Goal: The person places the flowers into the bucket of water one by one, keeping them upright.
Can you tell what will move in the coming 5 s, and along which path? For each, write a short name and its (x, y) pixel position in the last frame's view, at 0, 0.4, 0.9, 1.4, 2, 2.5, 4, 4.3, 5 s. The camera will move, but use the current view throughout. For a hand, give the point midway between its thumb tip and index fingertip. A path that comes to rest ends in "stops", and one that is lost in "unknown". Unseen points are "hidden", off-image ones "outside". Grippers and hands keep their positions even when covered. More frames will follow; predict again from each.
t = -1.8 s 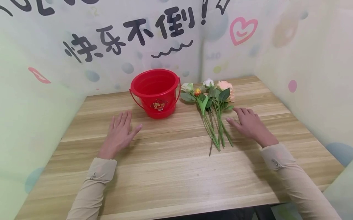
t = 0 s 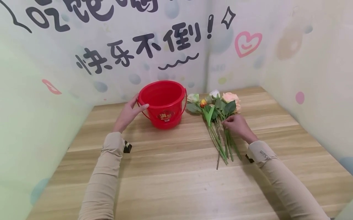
white rose: (221, 119) (221, 118) (222, 116) (218, 99) (211, 86) (203, 76) (201, 71) (196, 75) (187, 79)
right hand: (222, 124) (222, 124) (222, 119) (216, 109) (207, 96) (198, 87) (191, 83) (187, 86) (182, 92)

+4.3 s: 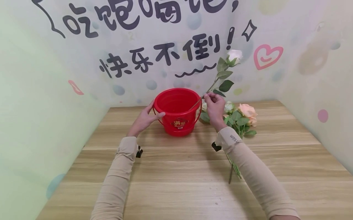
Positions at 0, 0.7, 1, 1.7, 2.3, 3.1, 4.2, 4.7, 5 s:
white rose: (214, 84) (204, 87) (204, 89) (204, 90) (200, 92) (193, 93) stops
right hand: (204, 95) (198, 100) (197, 102) (196, 103) (196, 104) (203, 105) (230, 113) (228, 123) (227, 128)

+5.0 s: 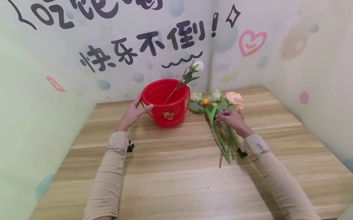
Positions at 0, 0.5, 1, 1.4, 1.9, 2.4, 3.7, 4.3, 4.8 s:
orange-yellow tulip: (213, 127) (213, 127) (213, 127) (210, 129) (210, 129) (210, 128) (210, 117) (206, 108) (201, 95)
right hand: (215, 117) (214, 123) (210, 126) (209, 127) (208, 129) (209, 128) (210, 114) (206, 105) (202, 95)

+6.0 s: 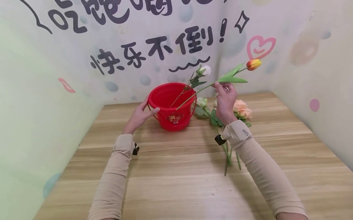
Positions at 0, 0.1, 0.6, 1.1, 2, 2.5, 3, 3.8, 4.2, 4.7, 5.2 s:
orange-yellow tulip: (214, 84) (214, 84) (211, 84) (204, 87) (197, 90) (197, 91) (198, 92) (196, 92) stops
right hand: (216, 82) (216, 82) (212, 83) (204, 86) (195, 93) (194, 94) (197, 93) (199, 92) (197, 94) (196, 94) (199, 98)

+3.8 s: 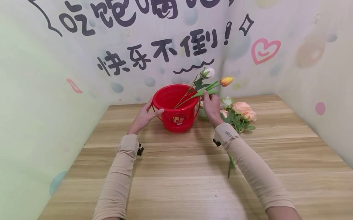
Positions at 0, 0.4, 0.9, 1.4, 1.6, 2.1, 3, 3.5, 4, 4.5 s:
right hand: (203, 93) (201, 95) (200, 95) (203, 100) (209, 103) (226, 113) (237, 123) (235, 127) stops

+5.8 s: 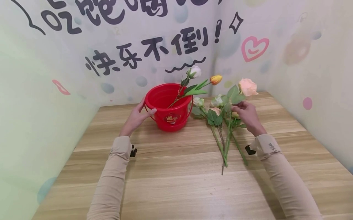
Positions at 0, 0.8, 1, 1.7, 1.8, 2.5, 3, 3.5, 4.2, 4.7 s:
large peach rose: (231, 114) (228, 102) (225, 99) (213, 92) (213, 91) (212, 85) (211, 85) (205, 89) (200, 91) (197, 91)
right hand: (231, 107) (229, 95) (225, 93) (215, 86) (215, 83) (216, 77) (214, 79) (208, 84) (202, 88) (198, 89)

